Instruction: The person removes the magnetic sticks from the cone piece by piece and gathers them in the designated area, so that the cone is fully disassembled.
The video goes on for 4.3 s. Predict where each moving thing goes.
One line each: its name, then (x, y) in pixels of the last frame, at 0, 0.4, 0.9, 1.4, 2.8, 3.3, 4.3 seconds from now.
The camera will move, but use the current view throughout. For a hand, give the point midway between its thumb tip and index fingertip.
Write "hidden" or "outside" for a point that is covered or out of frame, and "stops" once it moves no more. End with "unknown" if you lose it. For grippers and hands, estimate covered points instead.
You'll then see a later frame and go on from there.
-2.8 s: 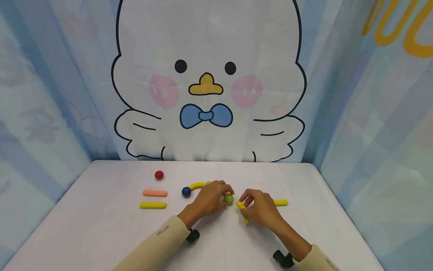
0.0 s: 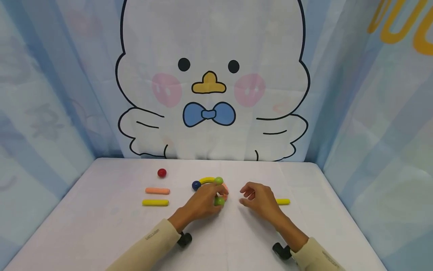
green magnetic ball: (220, 201) (217, 202) (217, 203) (212, 205) (159, 180) (157, 181) (156, 183)
curved pink magnetic stick: (226, 190) (226, 194) (228, 198) stops
green magnetic ball: (219, 181) (222, 182) (228, 185) stops
curved yellow magnetic stick: (207, 180) (211, 178) (218, 179) (218, 180) (218, 180) stops
dark blue magnetic ball: (196, 185) (199, 182) (206, 180) (206, 181) (206, 181) (204, 183) (203, 183)
left hand: (226, 200) (223, 201) (222, 204) (217, 204) (165, 180) (162, 180) (207, 182)
right hand: (241, 196) (232, 187) (228, 186) (227, 187) (227, 187) (226, 187) (228, 192)

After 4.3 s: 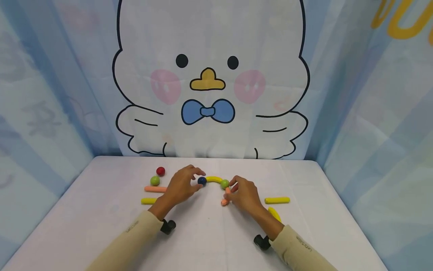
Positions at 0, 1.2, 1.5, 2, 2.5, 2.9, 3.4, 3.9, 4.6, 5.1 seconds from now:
curved pink magnetic stick: (227, 196) (226, 199) (230, 200) (242, 201) (253, 204) (262, 206) (279, 207) (288, 212) stops
green magnetic ball: (225, 184) (220, 185) (218, 186) (214, 187) (215, 187) (215, 187) (215, 187) stops
dark blue magnetic ball: (202, 181) (199, 174) (199, 173) (201, 171) (205, 172) (208, 171) (209, 171) (209, 171) (210, 171) (214, 172)
left hand: (206, 181) (223, 185) (222, 186) (222, 187) (223, 187) (224, 187) (222, 187) (220, 189) stops
right hand: (228, 190) (226, 194) (229, 194) (240, 194) (251, 199) (259, 200) (274, 200) (284, 205) (282, 203) (251, 188)

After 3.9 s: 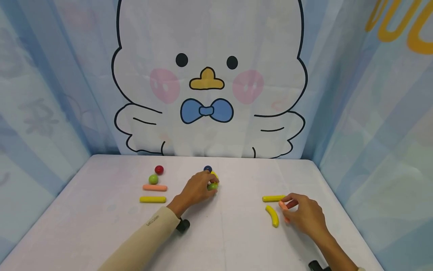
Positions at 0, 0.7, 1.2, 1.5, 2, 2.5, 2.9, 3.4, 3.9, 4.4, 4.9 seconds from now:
green magnetic ball: (212, 186) (211, 186) (211, 187) (211, 188) (211, 190) (210, 192) (209, 193) (199, 188) (182, 174) (176, 167) (175, 168)
curved yellow magnetic stick: (214, 175) (216, 178) (217, 179) (218, 181) (219, 184) stops
dark blue magnetic ball: (208, 169) (209, 169) (213, 170) (213, 171) (214, 173) stops
left hand: (219, 187) (217, 186) (217, 188) (217, 188) (217, 191) (217, 192) (215, 193) (205, 189) (187, 173) (181, 168) (181, 167)
right hand: (281, 203) (279, 201) (249, 187) (235, 182) (221, 176) stops

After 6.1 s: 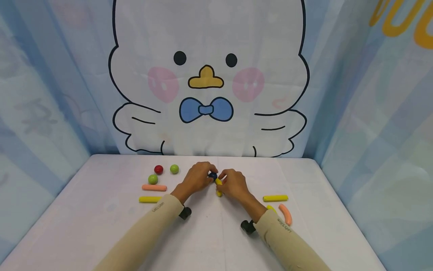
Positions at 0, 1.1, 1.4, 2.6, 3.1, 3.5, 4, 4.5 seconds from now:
curved yellow magnetic stick: (219, 187) (236, 190) (251, 192) (300, 209) (301, 213) stops
dark blue magnetic ball: (212, 176) (213, 176) (213, 176) (213, 176) (212, 177) (209, 180) (198, 184) (176, 181)
left hand: (216, 175) (217, 176) (217, 176) (217, 175) (217, 176) (214, 179) (202, 184) (181, 180)
right hand: (219, 183) (234, 186) (249, 188) (297, 204) (298, 207) stops

